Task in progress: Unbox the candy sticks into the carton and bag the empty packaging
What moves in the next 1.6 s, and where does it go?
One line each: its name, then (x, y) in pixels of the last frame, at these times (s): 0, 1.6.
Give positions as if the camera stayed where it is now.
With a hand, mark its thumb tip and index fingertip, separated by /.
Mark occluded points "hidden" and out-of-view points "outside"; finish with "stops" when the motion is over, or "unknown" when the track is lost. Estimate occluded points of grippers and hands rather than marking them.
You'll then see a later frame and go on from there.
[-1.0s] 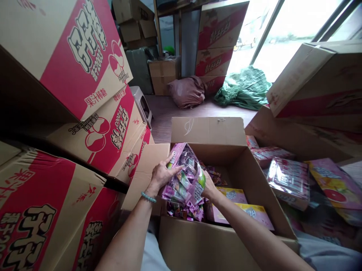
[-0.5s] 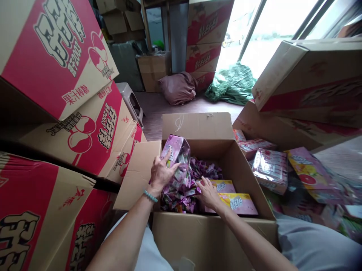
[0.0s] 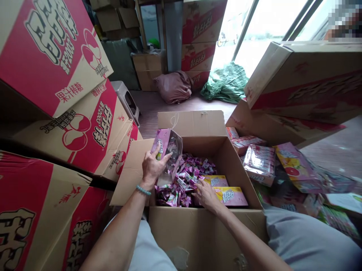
purple candy box with clear tray: (166, 153) (165, 161)
left hand: (172, 156)/(162, 147) (157, 152)/(162, 147)
right hand: (194, 193)/(194, 186) (175, 168)/(171, 171)

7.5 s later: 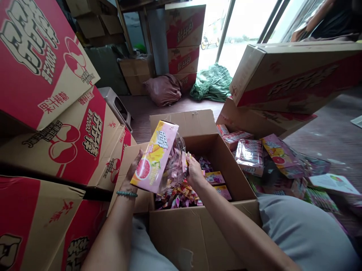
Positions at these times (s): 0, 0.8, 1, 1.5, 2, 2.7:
yellow and pink candy box: (159, 157) (252, 139) (275, 153) (359, 209) (359, 209) hidden
yellow and pink candy box: (212, 178) (212, 178) (212, 178) (212, 178) (212, 178) (195, 150)
right hand: (184, 154)/(185, 154) (259, 124)/(250, 128) unknown

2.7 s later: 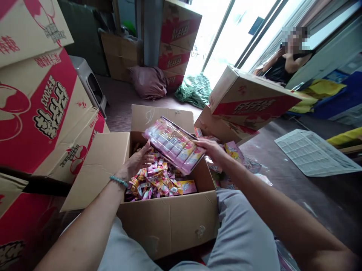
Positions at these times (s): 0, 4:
left hand: (148, 142)/(153, 149) (151, 149)/(153, 153)

